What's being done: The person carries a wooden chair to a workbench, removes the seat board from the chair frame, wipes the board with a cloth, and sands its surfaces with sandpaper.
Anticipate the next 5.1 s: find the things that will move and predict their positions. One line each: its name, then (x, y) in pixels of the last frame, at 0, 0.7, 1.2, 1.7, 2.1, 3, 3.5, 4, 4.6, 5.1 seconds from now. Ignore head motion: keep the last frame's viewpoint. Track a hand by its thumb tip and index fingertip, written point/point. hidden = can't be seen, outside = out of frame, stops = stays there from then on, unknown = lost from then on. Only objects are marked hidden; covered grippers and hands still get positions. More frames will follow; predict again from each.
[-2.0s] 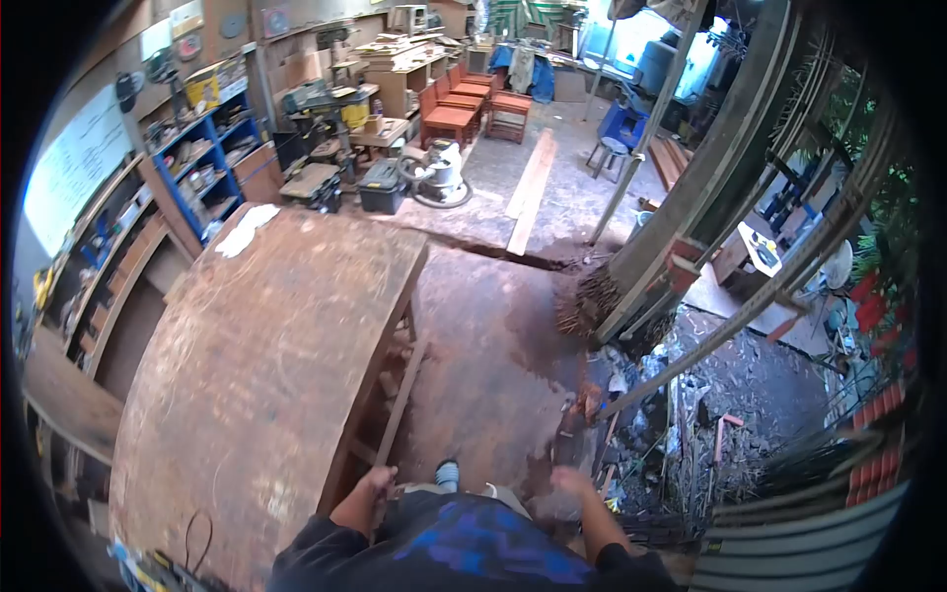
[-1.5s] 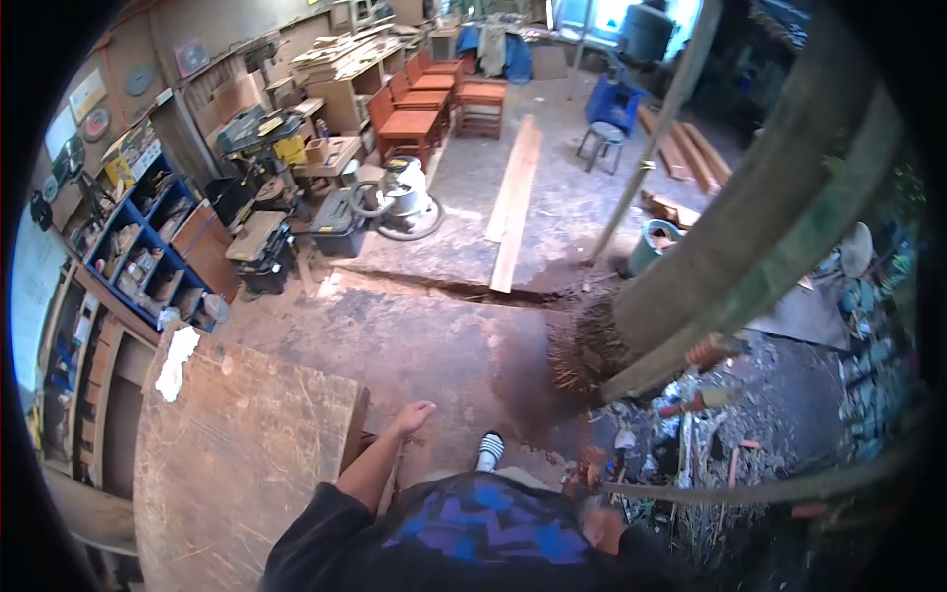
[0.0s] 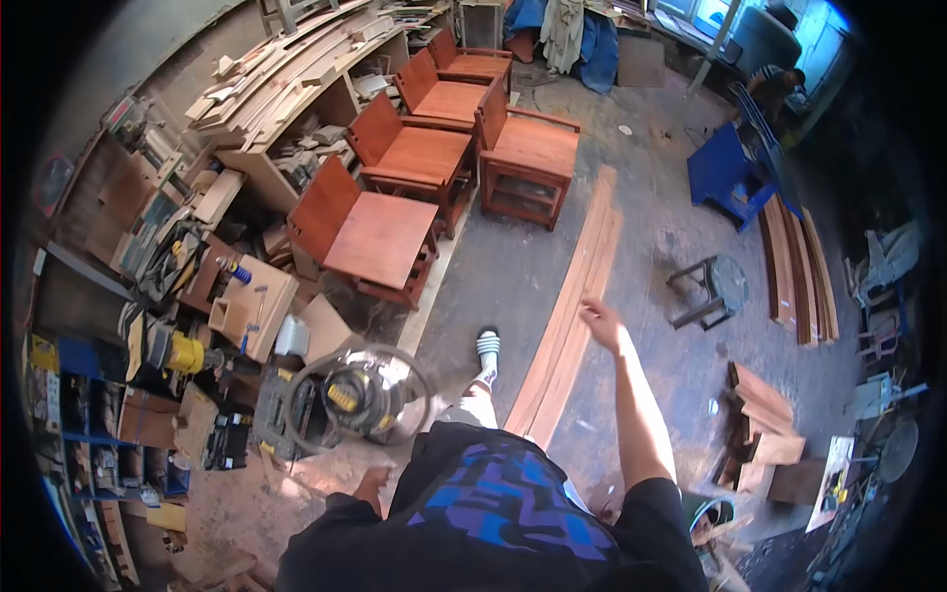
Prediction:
wooden armchair frame: (521, 163) (521, 163) (521, 163) (510, 163) (516, 161) (526, 142) (524, 138) (470, 208) outside hidden
wooden seat board: (531, 148) (531, 148) (531, 148) (531, 148) (531, 148) (544, 138) (563, 136) (557, 190) (370, 591) hidden
left hand: (394, 465)/(392, 468) (530, 162)/(527, 168) (543, 169)/(529, 174) (538, 151)/(518, 148) (564, 153)/(547, 154) (521, 164)/(522, 164) (539, 151)/(540, 149) (605, 225)/(559, 240) outside unknown
right hand: (584, 319)/(586, 309) (655, 229)/(657, 234) (585, 137)/(582, 136) (541, 141)/(529, 135) (575, 139)/(571, 141) (546, 100)/(548, 101) (558, 86)/(557, 87) (494, 93)/(485, 101) (226, 475)/(231, 492) unknown

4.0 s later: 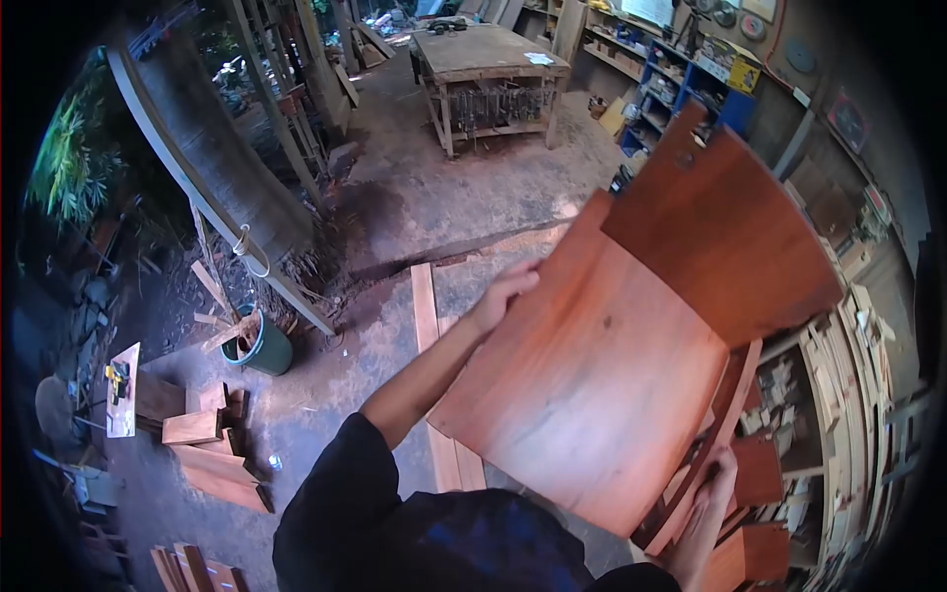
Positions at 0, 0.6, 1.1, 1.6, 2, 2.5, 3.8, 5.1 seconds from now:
wooden armchair frame: (629, 333) (500, 90) (473, 31) (474, 6) (473, 12) (472, 22) (482, 17) (482, 17)
wooden seat board: (584, 385) (500, 112) (475, 31) outside (472, 3) (471, 12) outside outside
left hand: (533, 279)/(554, 263) (410, 74)/(422, 71) outside/(426, 4) outside outside (433, 1)/(436, 5) (466, 3)/(469, 6) outside
right hand: (715, 449)/(713, 440) (586, 108)/(580, 107) (536, 12)/(531, 17) outside outside outside (484, 1)/outside outside

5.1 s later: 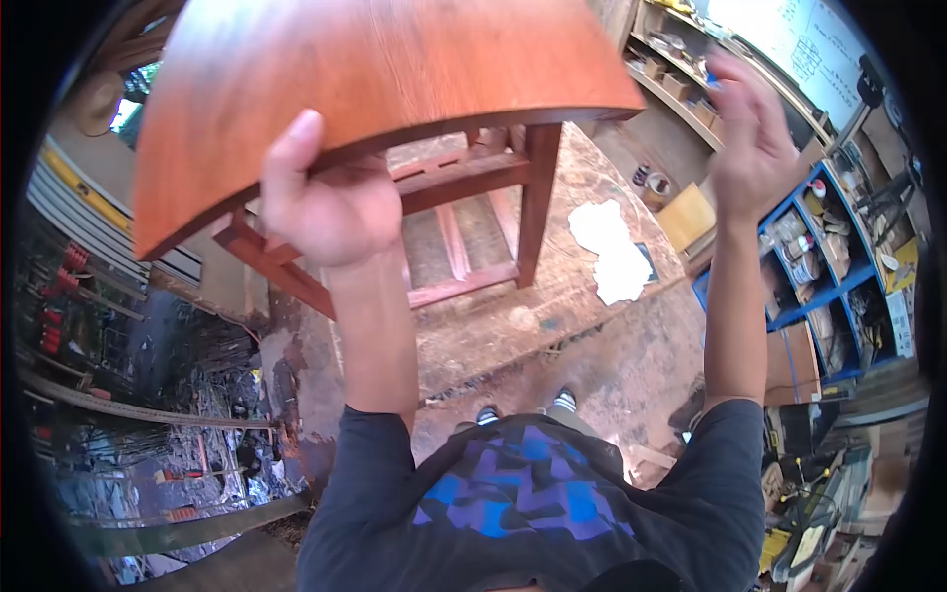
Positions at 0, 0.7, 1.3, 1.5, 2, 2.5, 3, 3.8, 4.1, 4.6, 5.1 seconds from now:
wooden seat board: (377, 67) (696, 109) (682, 163) (679, 169) (666, 175) (653, 198) (636, 219) (640, 216) (637, 213) (628, 210) (625, 208)
white cloth: (610, 250) (610, 250) (726, 275) (682, 275) (681, 271) (777, 202) (554, 324) (711, 205) (684, 225) (617, 164) (649, 214)
dark sandpaper piece: (647, 263) (647, 263) (647, 263) (647, 263) (656, 260) (751, 185) (507, 315) (504, 326) stops
left hand: (293, 120)/(291, 68) (738, 137)/(696, 85) (655, 197)/(647, 186) (656, 202)/(644, 192) (654, 216)/(642, 206) (651, 241)/(641, 231) (640, 276)/(646, 274) (642, 290)/(643, 295) (640, 290)/(641, 301) (636, 290)/(636, 304) (630, 289)/(624, 303)
right hand: (722, 89)/(712, 74) (631, 267)/(632, 255) (702, 272)/(694, 273) (670, 263)/(664, 261) (669, 263)/(664, 263) (749, 188)/(742, 188) (537, 316)/(537, 305) (714, 197)/(697, 196) (680, 234)/(674, 214) (620, 181)/(610, 172) (657, 231)/(645, 221)

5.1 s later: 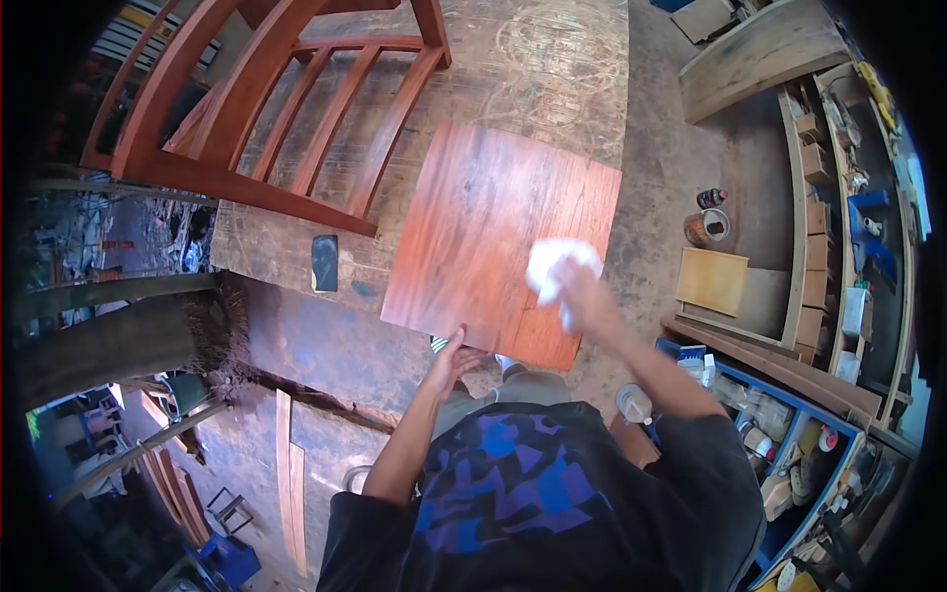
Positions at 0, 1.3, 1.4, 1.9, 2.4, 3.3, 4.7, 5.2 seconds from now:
white cloth: (561, 269) (486, 294) (496, 221) (453, 172) (561, 279) (366, 278) (351, 265) (351, 265)
dark sandpaper piece: (324, 263) (324, 263) (324, 263) (324, 263) (324, 263) (324, 263) (447, 343) (424, 328)
left hand: (459, 329)/(467, 327) (429, 325)/(478, 333) (426, 325)/(475, 331) (429, 328)/(470, 326) (428, 329)/(478, 334) (315, 286)/(307, 290) (379, 367)/(388, 354) (362, 341)/(368, 332)
right hand: (571, 292)/(558, 270) (491, 325)/(470, 302) (489, 248)/(476, 222) (446, 197)/(436, 177) (552, 311)/(538, 283) (343, 297)/(339, 279) (452, 374)/(459, 348) (430, 359)/(434, 342)

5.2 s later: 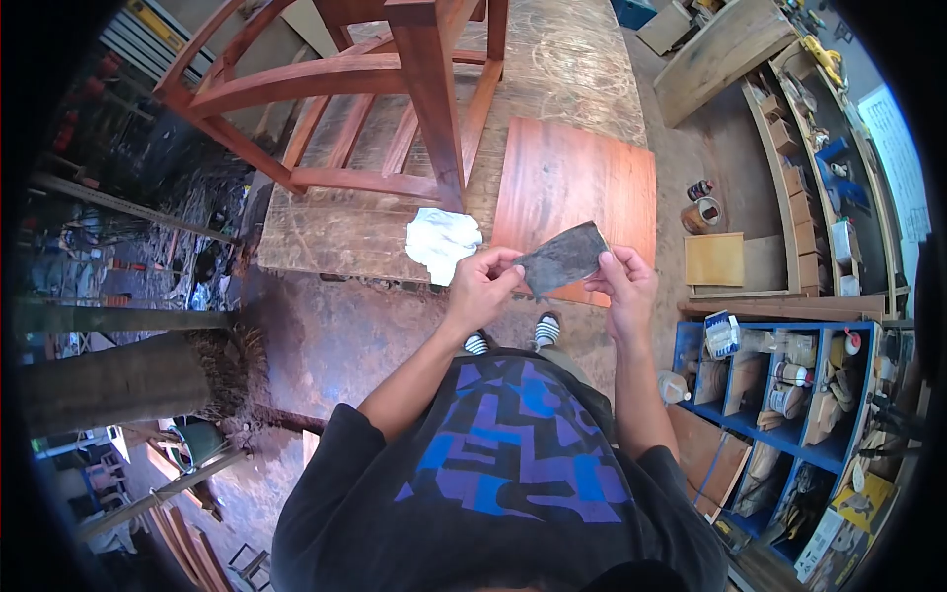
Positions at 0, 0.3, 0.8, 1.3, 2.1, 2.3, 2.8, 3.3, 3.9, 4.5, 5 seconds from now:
wooden seat board: (577, 200) (577, 200) (577, 200) (577, 200) (577, 200) (577, 200) (577, 200) (577, 200) (576, 223) stops
dark sandpaper piece: (562, 259) (551, 259) (581, 280) (624, 256) (660, 252) (664, 251) (654, 241) (642, 268) (522, 140) (531, 145) (550, 172)
left hand: (518, 267)/(521, 260) (543, 258)/(549, 264) (565, 252)/(560, 269) (618, 234)/(620, 250) (675, 271)/(674, 272) (670, 269)/(666, 270) (668, 255)/(665, 263) (609, 287)/(602, 291) (534, 292)/(522, 291) (495, 307)/(509, 290) (484, 323)/(509, 290)
right hand: (603, 255)/(599, 246) (584, 294)/(575, 286) (613, 318)/(611, 301) (673, 255)/(647, 239) (678, 224)/(670, 221) (689, 227)/(682, 223) (684, 231)/(679, 224) (667, 268)/(635, 252) (526, 140)/(513, 119) (520, 152)/(510, 129) (536, 172)/(520, 150)

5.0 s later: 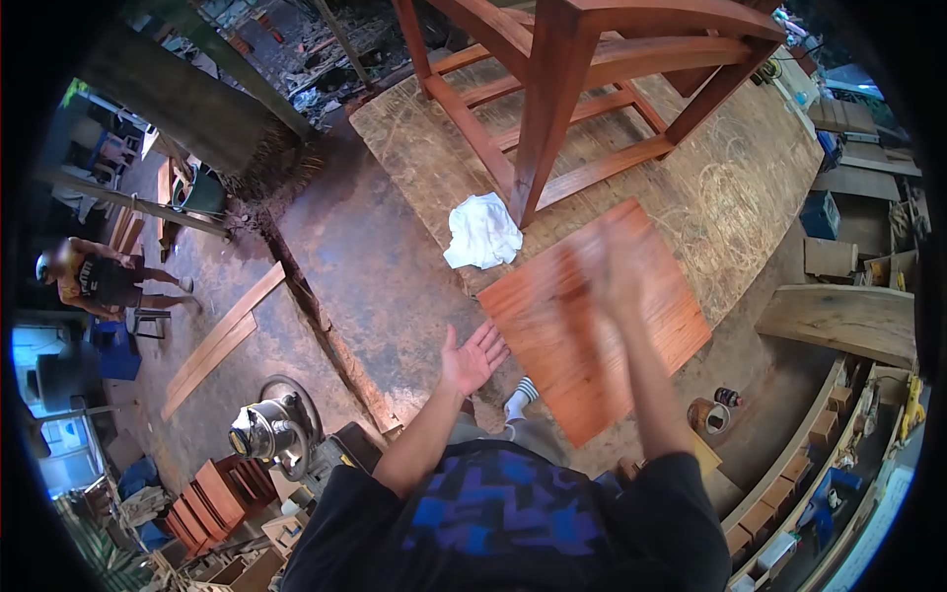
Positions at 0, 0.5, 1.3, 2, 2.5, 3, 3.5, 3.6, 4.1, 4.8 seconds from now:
dark sandpaper piece: (614, 266) (484, 348) hidden hidden (508, 363) (584, 258) (642, 224) (621, 235) (669, 255) (661, 281)
left hand: (449, 323)/(492, 319) (455, 325)/(487, 317) (482, 335)/(505, 328) (475, 335)/(508, 328) (469, 342)/(505, 339) (468, 333)/(503, 333) (472, 328)/(508, 326) (472, 329)/(503, 331) (474, 330)/(507, 326) (477, 334)/(512, 326)
right hand: (598, 255)/(604, 225) (492, 363)/(485, 341) (570, 325)/(571, 291) (584, 322)/(579, 315) (506, 398)/(489, 374) (563, 265)/(570, 234) (632, 217)/(642, 194) (605, 233)/(612, 209) (650, 254)/(663, 229) (644, 282)/(655, 255)

